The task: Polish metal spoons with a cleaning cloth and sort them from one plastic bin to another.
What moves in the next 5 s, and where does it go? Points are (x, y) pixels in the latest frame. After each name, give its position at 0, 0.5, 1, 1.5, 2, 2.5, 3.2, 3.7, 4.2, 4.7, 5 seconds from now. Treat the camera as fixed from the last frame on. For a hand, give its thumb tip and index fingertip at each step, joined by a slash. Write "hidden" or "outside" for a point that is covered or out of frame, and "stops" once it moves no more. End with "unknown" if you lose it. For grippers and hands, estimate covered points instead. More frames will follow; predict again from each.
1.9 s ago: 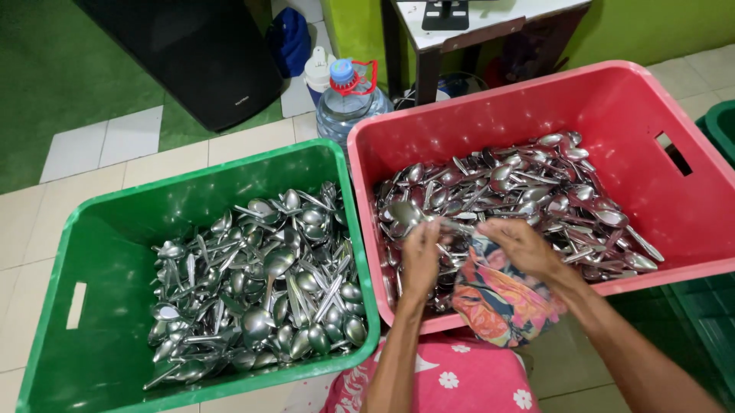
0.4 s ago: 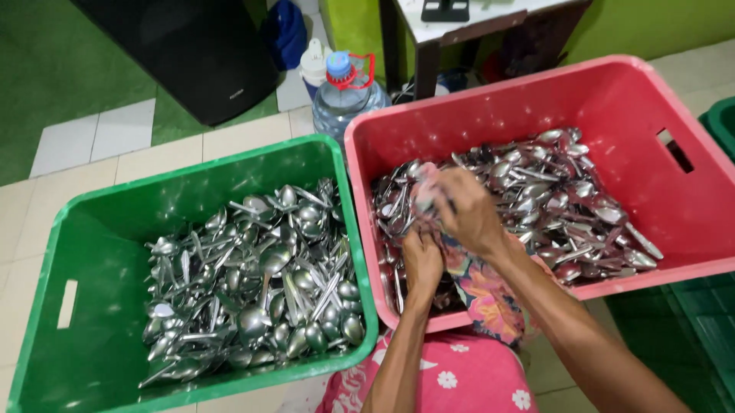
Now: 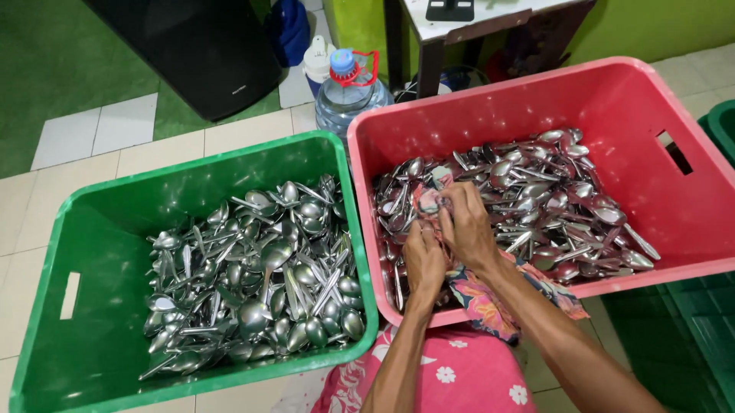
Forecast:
floral cleaning cloth: (482, 281) (482, 282) (478, 253) (478, 275) (482, 279) (476, 291) (487, 291) (476, 285) (486, 292) (487, 288) (474, 262)
metal spoon: hidden hidden (434, 210) (436, 199) (438, 188) (431, 223) hidden hidden hidden hidden hidden
left hand: (426, 230)/(436, 231) (435, 230)/(445, 236) (427, 227)/(439, 231) (437, 230)/(445, 229) (441, 226)/(445, 211) (411, 174)/(423, 172) (420, 166)/(442, 163) (302, 101)/(261, 82) (492, 203)/(459, 153) (479, 198)/(447, 173) (472, 231)/(452, 219)
right hand: (443, 207)/(441, 197) (454, 193)/(454, 182) (484, 181)/(487, 174) (467, 192)/(463, 185) (437, 212)/(442, 200) (432, 220)/(424, 209) (435, 211)/(430, 207) (436, 211)/(437, 199) (438, 215)/(435, 206) (451, 194)/(448, 184) (470, 185)/(461, 176)

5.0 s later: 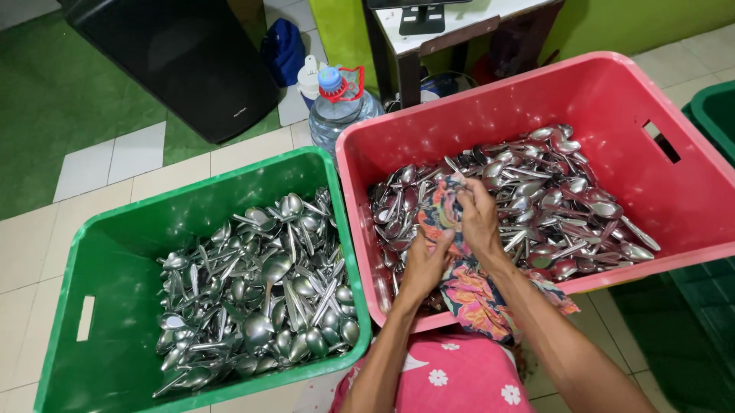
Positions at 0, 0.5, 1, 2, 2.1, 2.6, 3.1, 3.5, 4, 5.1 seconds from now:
floral cleaning cloth: (465, 270) (464, 252) (468, 258) (488, 252) (494, 253) (506, 256) (503, 256) (505, 264) (496, 261) (470, 266)
metal spoon: hidden hidden hidden hidden hidden hidden hidden hidden (430, 197) (428, 218)
left hand: (460, 239)/(442, 228) (409, 220)/(407, 218) (422, 203)/(427, 196) (470, 183)/(456, 182) (461, 197)/(457, 191) (451, 198)/(457, 215) (456, 235)/(450, 227) (452, 231)/(451, 237) (408, 181)/(403, 177) (418, 192)/(421, 191)
right hand: (455, 194)/(447, 186) (472, 202)/(466, 200) (468, 194)/(452, 204) (482, 202)/(478, 184) (498, 193)/(503, 196) (497, 189)/(508, 185) (509, 193)/(516, 185) (501, 202)/(526, 189) (485, 196)/(495, 183) (443, 193)/(455, 181)

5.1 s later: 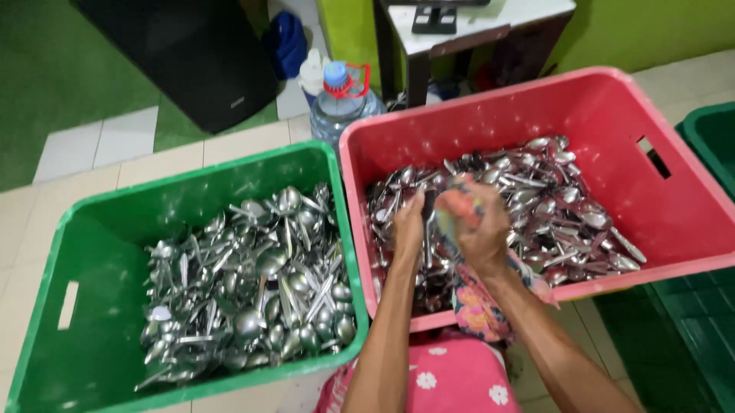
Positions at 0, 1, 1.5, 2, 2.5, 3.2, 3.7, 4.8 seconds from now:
floral cleaning cloth: (473, 270) (472, 295) (463, 310) (468, 300) (461, 290) (468, 304) (475, 289) (451, 281)
left hand: (420, 193)/(422, 193) (419, 192)/(431, 180) (408, 187)/(424, 176) (410, 189)/(427, 176) (417, 187)/(424, 177) (421, 190)/(448, 182) (470, 208)/(470, 200) (408, 194)/(411, 178)
right hand: (449, 195)/(462, 184) (427, 236)/(428, 225) (428, 287)/(424, 273) (430, 244)/(420, 210) (441, 260)/(436, 236) (433, 220)/(434, 197) (468, 196)/(466, 188) (425, 221)/(425, 225)

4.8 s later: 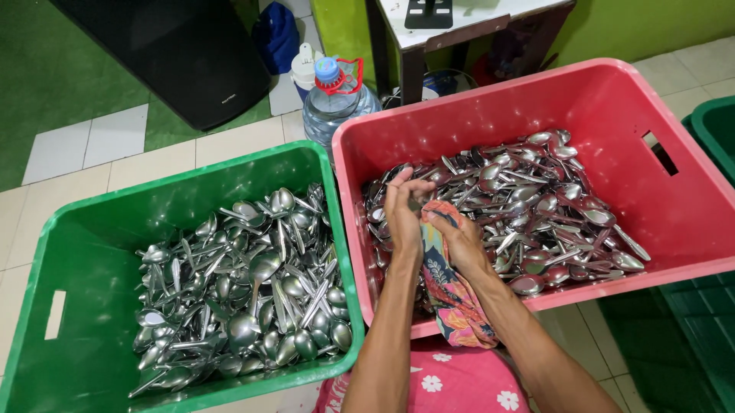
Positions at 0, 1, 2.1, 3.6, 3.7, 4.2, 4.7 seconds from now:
floral cleaning cloth: (451, 275) (456, 286) (453, 282) (454, 289) (456, 290) (467, 266) (452, 278)
left hand: (407, 186)/(411, 169) (390, 185)/(413, 187) (415, 173)/(429, 169) (391, 180)/(411, 184) (394, 179)/(411, 182) (399, 192)/(416, 192) (416, 190)/(423, 187)
right hand: (425, 214)/(425, 218) (435, 201)/(439, 189) (426, 232)/(435, 238) (430, 229)/(433, 218) (437, 224)/(443, 213) (489, 195)/(488, 192) (442, 216)/(446, 206)

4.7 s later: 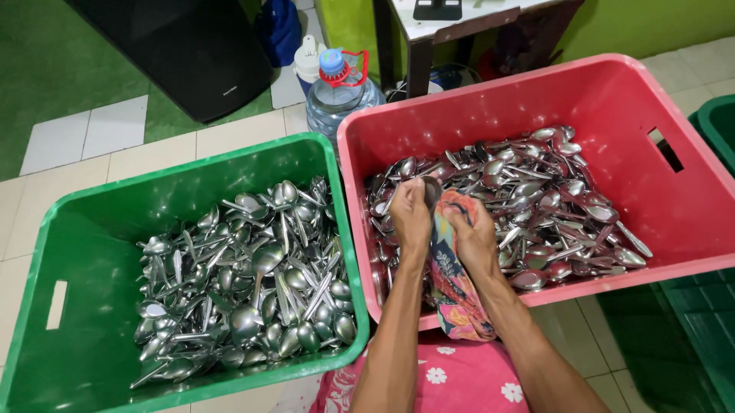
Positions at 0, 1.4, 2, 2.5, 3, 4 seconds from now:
floral cleaning cloth: (455, 273) (510, 246) (531, 237) (527, 243) (538, 216) hidden
left hand: (419, 185)/(427, 183) (507, 209)/(492, 229) (500, 184)/(491, 176) (503, 187)/(517, 189) (517, 123)/(521, 116) unknown
right hand: (446, 212)/(449, 202) (509, 177)/(499, 158) (579, 181)/(564, 178) (587, 178)/(551, 191) (596, 159)/(570, 151) (607, 140)/(544, 175)

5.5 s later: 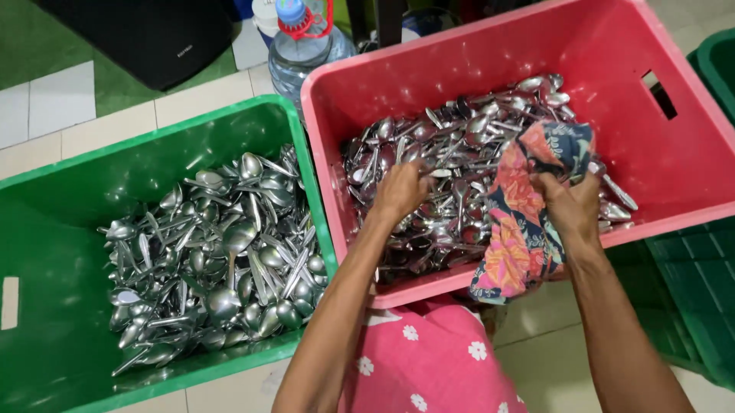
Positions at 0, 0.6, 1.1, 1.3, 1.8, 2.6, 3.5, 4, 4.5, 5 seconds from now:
floral cleaning cloth: (523, 218) (519, 220) (509, 233) (504, 241) (506, 253) (496, 250) (501, 247) (500, 252) (503, 238) (500, 221)
metal spoon: hidden hidden hidden (415, 166) (404, 161) (386, 152) hidden hidden (416, 157) (411, 167)
left hand: (421, 179)/(422, 173) (409, 202)/(406, 204) (399, 154)/(398, 150) (406, 150)/(399, 153) (416, 152)/(411, 155) (363, 123)/(364, 135) (429, 127)/(422, 132) (393, 124)/(393, 133) (412, 176)/(413, 163) (414, 187)/(413, 180)
right hand: (534, 179)/(542, 166) (529, 166)/(540, 167) (510, 183)/(517, 164) (475, 171)/(484, 144) (458, 213)/(420, 174) (440, 203)/(439, 173) (444, 188)/(450, 143) (457, 204)/(448, 180) (479, 172)/(491, 156) (516, 120)/(510, 121)

